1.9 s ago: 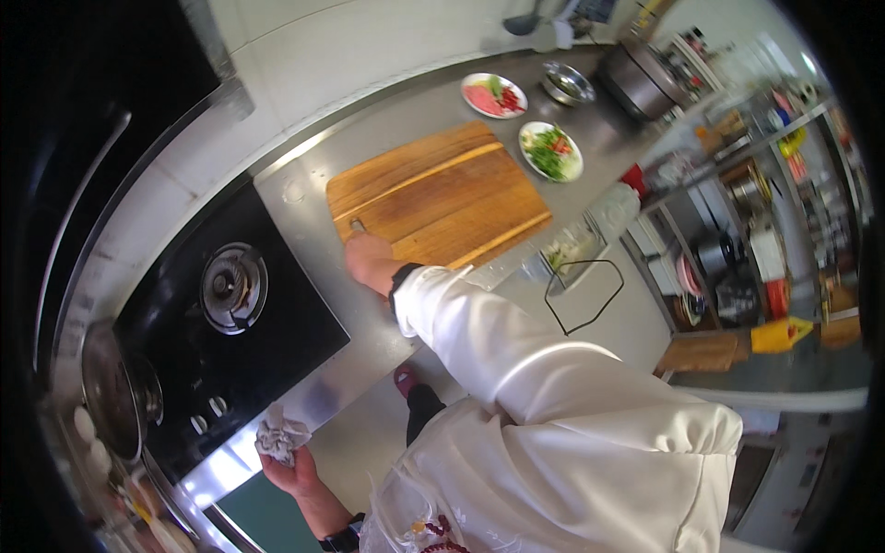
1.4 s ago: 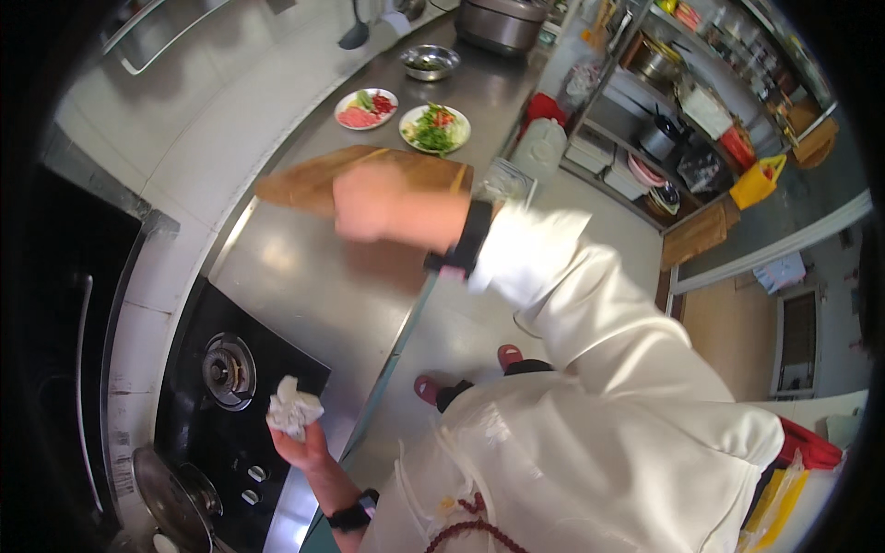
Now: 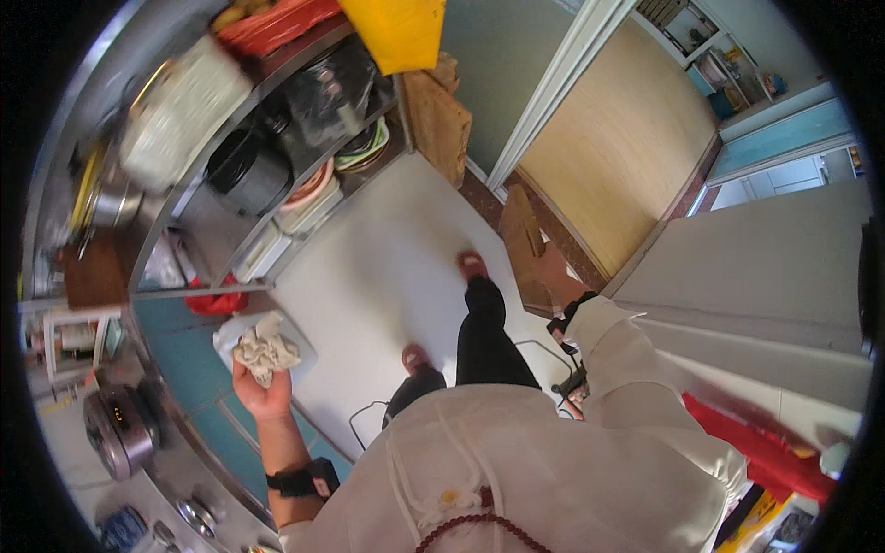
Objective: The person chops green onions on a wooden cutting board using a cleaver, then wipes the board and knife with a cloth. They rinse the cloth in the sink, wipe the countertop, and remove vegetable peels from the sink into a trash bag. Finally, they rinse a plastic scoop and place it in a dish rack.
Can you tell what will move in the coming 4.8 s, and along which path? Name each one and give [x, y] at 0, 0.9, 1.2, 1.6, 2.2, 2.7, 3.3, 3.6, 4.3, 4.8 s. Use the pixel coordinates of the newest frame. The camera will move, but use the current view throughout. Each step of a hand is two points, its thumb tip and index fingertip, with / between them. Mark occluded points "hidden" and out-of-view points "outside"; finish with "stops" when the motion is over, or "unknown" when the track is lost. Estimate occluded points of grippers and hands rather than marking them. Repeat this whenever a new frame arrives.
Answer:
wooden cutting board: [524, 250] [465, 157] [443, 139] [429, 126] hidden hidden hidden hidden hidden hidden
light grey cleaning cloth: [264, 350] [326, 216] [323, 231] [349, 465] outside outside outside outside outside outside
left hand: [238, 349]/[246, 330] [295, 224]/[306, 207] [294, 245]/[300, 229] [341, 490]/[337, 482] outside outside outside outside outside outside
right hand: [533, 255]/[544, 251] [464, 129]/[468, 130] [475, 130]/[476, 132] [450, 209]/[449, 208] outside unknown

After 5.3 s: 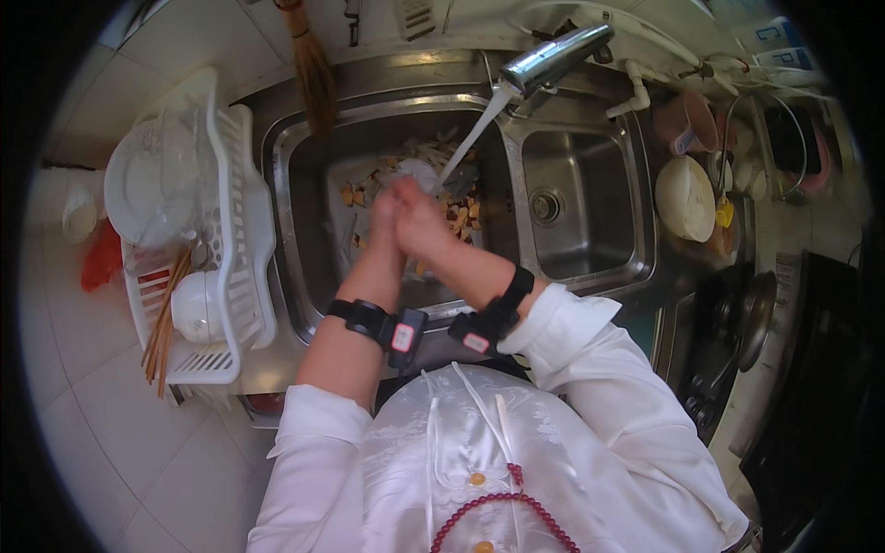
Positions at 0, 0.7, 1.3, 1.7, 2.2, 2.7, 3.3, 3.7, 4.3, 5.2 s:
light grey cleaning cloth: [416, 176] [402, 180] [393, 184] [417, 184] [410, 219] [437, 189] [419, 184] [437, 207] [407, 186] [429, 201]
left hand: [407, 185]/[421, 177] [408, 172]/[424, 178] [404, 171]/[422, 168] [399, 177]/[414, 174] [396, 175]/[412, 175] [420, 171]/[443, 171] [419, 165]/[438, 167] [431, 170]/[439, 170] [389, 176]/[408, 173] [428, 171]/[439, 166]
right hand: [406, 189]/[405, 171] [403, 179]/[410, 165] [405, 175]/[411, 162] [421, 183]/[418, 169] [412, 179]/[407, 183] [428, 166]/[434, 167] [418, 176]/[416, 169] [441, 170]/[435, 169] [414, 178]/[417, 169] [431, 168]/[432, 163]

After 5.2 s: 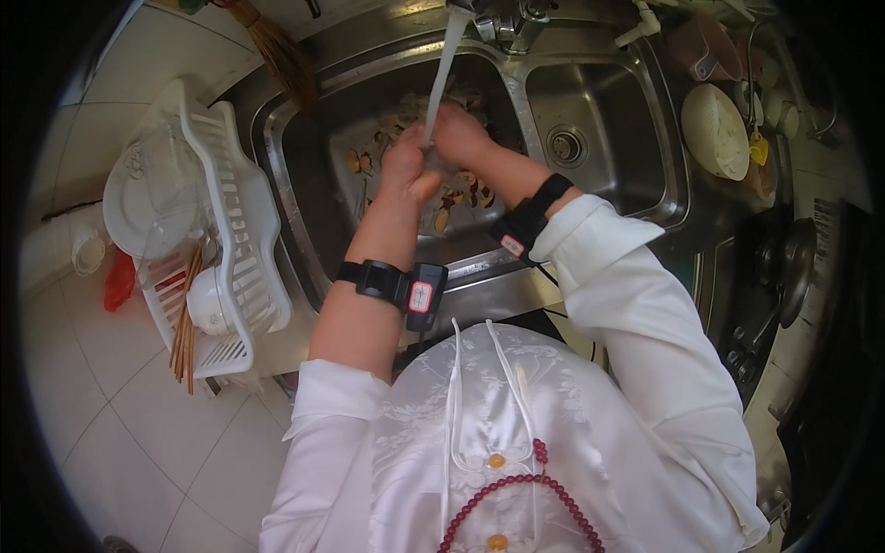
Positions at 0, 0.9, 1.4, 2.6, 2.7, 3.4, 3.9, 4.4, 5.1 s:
light grey cleaning cloth: [433, 155] [416, 136] [408, 156] [422, 155] [442, 163] [430, 156] [437, 149] [401, 167] [373, 194]
left hand: [424, 124]/[437, 117] [368, 153]/[375, 143] [349, 169]/[368, 151] [412, 143]/[428, 136] [422, 143]/[437, 134] [404, 141]/[434, 135] [416, 137]/[432, 131] [389, 149]/[408, 148] [362, 155]/[397, 166]
right hand: [428, 120]/[431, 116] [441, 112]/[436, 101] [450, 114]/[443, 111] [416, 142]/[423, 138] [429, 132]/[434, 131] [428, 157]/[430, 147] [487, 48]/[490, 43] [418, 192]/[417, 180] [391, 226]/[385, 196]

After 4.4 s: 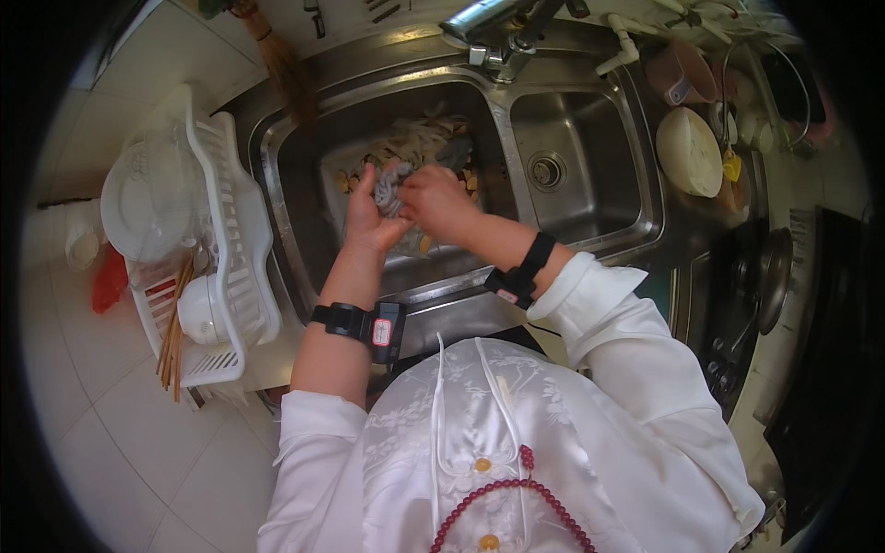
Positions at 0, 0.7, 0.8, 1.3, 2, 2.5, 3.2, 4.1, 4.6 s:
light grey cleaning cloth: [391, 188] [365, 213] [367, 210] [340, 188] [332, 202] [325, 195] [437, 113] [666, 459] [662, 446]
left hand: [380, 170]/[399, 170] [355, 175]/[387, 187] [361, 188]/[377, 179] [350, 151]/[360, 168] [334, 179]/[336, 170] [319, 152]/[325, 174] [444, 80]/[455, 99] [687, 458]/[694, 449] [692, 430]/[692, 426]
right hand: [407, 212]/[406, 201] [381, 243]/[376, 215] [372, 251]/[368, 234] [412, 241]/[413, 234] [524, 271]/[529, 264] [517, 243]/[520, 240] [590, 283]/[588, 281] [671, 465]/[668, 460] [668, 438]/[673, 441]

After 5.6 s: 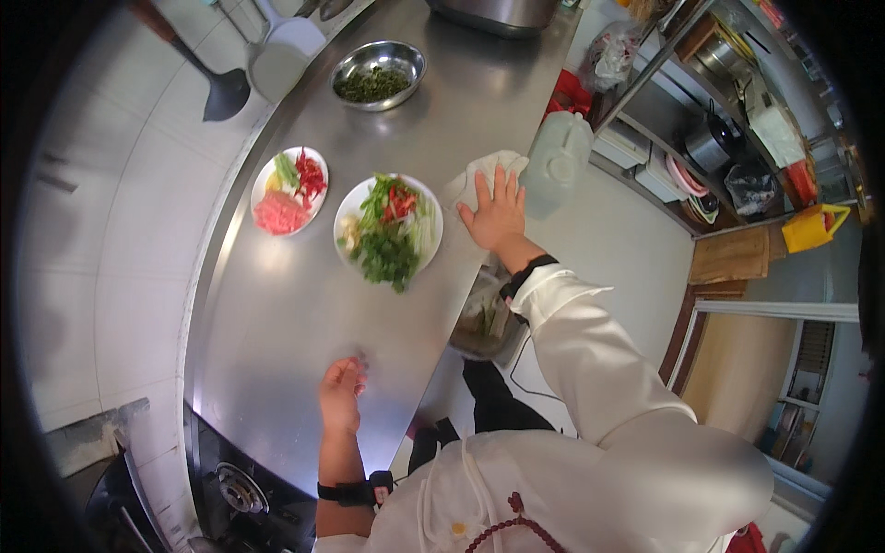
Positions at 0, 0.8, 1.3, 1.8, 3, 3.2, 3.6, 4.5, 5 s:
light grey cleaning cloth: [487, 181] [484, 84] [462, 189] [425, 345] [232, 337] [216, 347] [244, 437] [361, 322] [282, 481]
left hand: [352, 365]/[357, 362] [355, 354]/[363, 355] [348, 313]/[356, 314] [313, 370]/[321, 364] [295, 503]/[297, 495] [291, 504]/[292, 496] [296, 514]/[297, 506] [291, 523]/[293, 514] outside
right hand: [462, 206]/[481, 171] [467, 87]/[474, 64] [463, 225]/[453, 188] [427, 334]/[426, 327] [232, 358]/[216, 324] [217, 373]/[203, 340] [268, 453]/[240, 439] [363, 347]/[362, 308] [306, 486]/[288, 478]

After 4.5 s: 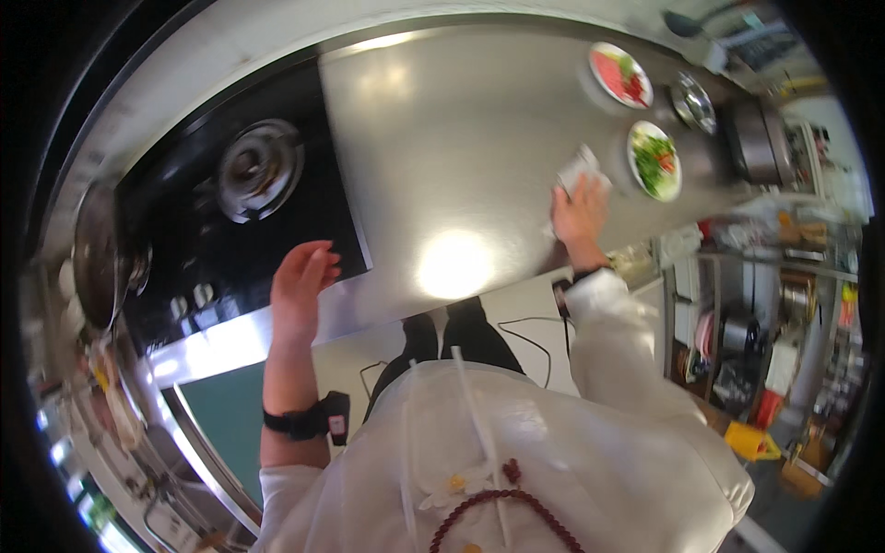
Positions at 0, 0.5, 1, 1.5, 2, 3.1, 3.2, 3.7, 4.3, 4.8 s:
light grey cleaning cloth: [578, 177] [338, 204] [258, 291] [323, 200] [319, 279] [154, 377] [169, 398] [261, 525] outside [230, 482]
left hand: [319, 250]/[329, 244] [251, 330]/[260, 319] [254, 359]/[260, 349] [260, 342]/[265, 331] [248, 347]/[254, 336] [242, 527]/[242, 521] [258, 541]/[258, 536] outside outside outside/[254, 549]
right hand: [557, 190]/[587, 172] [362, 233]/[353, 206] [290, 320]/[259, 297] [336, 249]/[323, 210] [356, 310]/[321, 296] [163, 386]/[154, 375] [187, 415]/[172, 401] [285, 525]/[268, 528] outside [239, 484]/[235, 485]

